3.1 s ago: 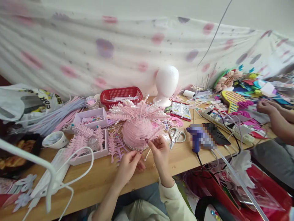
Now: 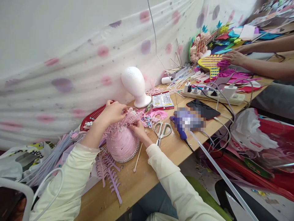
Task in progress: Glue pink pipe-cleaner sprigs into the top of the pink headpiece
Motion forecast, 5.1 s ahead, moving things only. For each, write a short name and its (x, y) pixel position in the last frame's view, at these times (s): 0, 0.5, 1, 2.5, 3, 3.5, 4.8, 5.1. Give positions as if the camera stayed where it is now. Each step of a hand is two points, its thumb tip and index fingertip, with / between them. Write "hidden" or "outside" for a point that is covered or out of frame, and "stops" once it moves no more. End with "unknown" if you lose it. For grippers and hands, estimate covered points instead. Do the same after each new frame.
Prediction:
pink pipe-cleaner sprig: (133, 118) (135, 120) hidden (119, 120) (118, 116) (123, 124) (130, 123) (126, 117)
left hand: (126, 113)/(126, 114) (124, 131)/(122, 129) (124, 141)/(114, 131) (113, 132)/(110, 128) (114, 132)/(111, 126) (109, 134)/(109, 133) (118, 134)/(120, 132) (123, 131)/(123, 124)

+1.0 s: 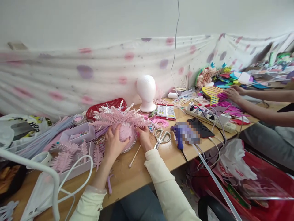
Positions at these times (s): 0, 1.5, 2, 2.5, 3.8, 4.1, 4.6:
pink pipe-cleaner sprig: hidden (130, 116) (129, 112) (132, 120) (138, 121) (135, 115) (132, 112)
left hand: (126, 137)/(119, 125) (119, 125)/(117, 121) (120, 126)/(118, 120) (114, 126)/(115, 125) (123, 128)/(126, 127) (127, 127)/(130, 121) (127, 127)/(129, 120)

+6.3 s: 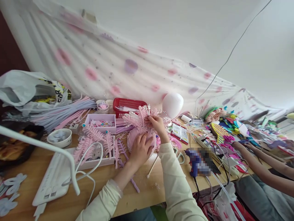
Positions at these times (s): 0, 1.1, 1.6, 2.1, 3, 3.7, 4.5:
pink domed headpiece with sprigs and pearls: (141, 133) (142, 132) (144, 132) (145, 133) (149, 136) (147, 135) (147, 135)
pink pipe-cleaner sprig: (144, 114) (133, 117) (145, 114) (158, 122) (163, 152) (177, 152) (164, 134)
left hand: (151, 145)/(153, 138) (148, 146)/(150, 140) (148, 145)/(152, 138) (148, 145)/(152, 138) (155, 132)/(154, 132) (153, 135)/(153, 130) (151, 136)/(153, 131)
right hand: (147, 116)/(146, 119) (132, 122)/(129, 122) (144, 117)/(142, 117) (157, 125)/(155, 127) (166, 156)/(164, 156) (181, 158)/(182, 164) (162, 135)/(161, 137)

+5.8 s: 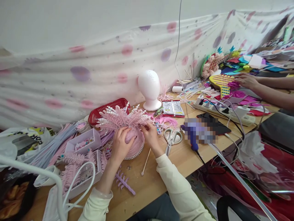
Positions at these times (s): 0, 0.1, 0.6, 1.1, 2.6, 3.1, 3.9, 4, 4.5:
pink pipe-cleaner sprig: (142, 122) (142, 122) (142, 123) (145, 123) (153, 121) (151, 122) (150, 125) (150, 125) (147, 120)
left hand: (132, 136)/(132, 129) (132, 136)/(133, 129) (133, 135)/(134, 129) (132, 135)/(132, 127) (131, 117)/(130, 114) (131, 117)/(133, 117) (137, 124)/(143, 122) (138, 121)/(142, 121) (131, 118)/(135, 117)
right hand: (142, 126)/(139, 127) (142, 127)/(140, 127) (141, 127)/(141, 128) (144, 127)/(143, 125) (148, 123)/(150, 121) (146, 125)/(149, 123) (148, 129)/(150, 128) (148, 129)/(150, 128) (144, 123)/(146, 122)

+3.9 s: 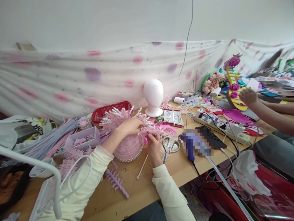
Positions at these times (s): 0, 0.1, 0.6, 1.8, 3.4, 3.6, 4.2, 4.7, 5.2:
pink pipe-cleaner sprig: (151, 130) (151, 130) (149, 125) (146, 121) (155, 136) (149, 158) (145, 161) stops
left hand: (139, 127)/(144, 127) (140, 124)/(143, 125) (134, 120)/(138, 120) (131, 132)/(133, 129) (129, 132)/(129, 129) (131, 134)/(129, 128) (132, 134)/(129, 129) (132, 133)/(130, 130) (131, 135)/(134, 131)
right hand: (148, 134)/(150, 133) (148, 134)/(150, 133) (145, 128)/(147, 126) (142, 123)/(143, 122) (152, 139)/(152, 144) (150, 143)/(154, 154) (150, 132)/(152, 133) (150, 138)/(149, 139) (141, 128)/(146, 127)

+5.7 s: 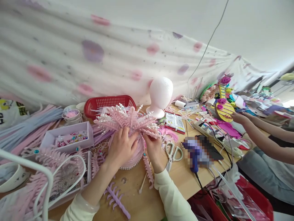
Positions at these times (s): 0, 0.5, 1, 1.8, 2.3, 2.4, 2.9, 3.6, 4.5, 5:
left hand: (135, 140)/(137, 132) (135, 139)/(136, 132) (135, 139)/(136, 133) (135, 139)/(135, 132) (135, 139)/(135, 132) (135, 139)/(135, 132) (134, 143)/(137, 135) (136, 141)/(135, 133) (136, 144)/(131, 134) (136, 141)/(130, 134)
right hand: (144, 133)/(144, 132) (145, 133)/(140, 129) (147, 131)/(145, 131) (144, 131)/(144, 130) (153, 130)/(155, 126) (155, 130)/(157, 127) (157, 130)/(159, 128) (163, 133)/(162, 133) (153, 134)/(153, 132) (153, 138)/(157, 135)

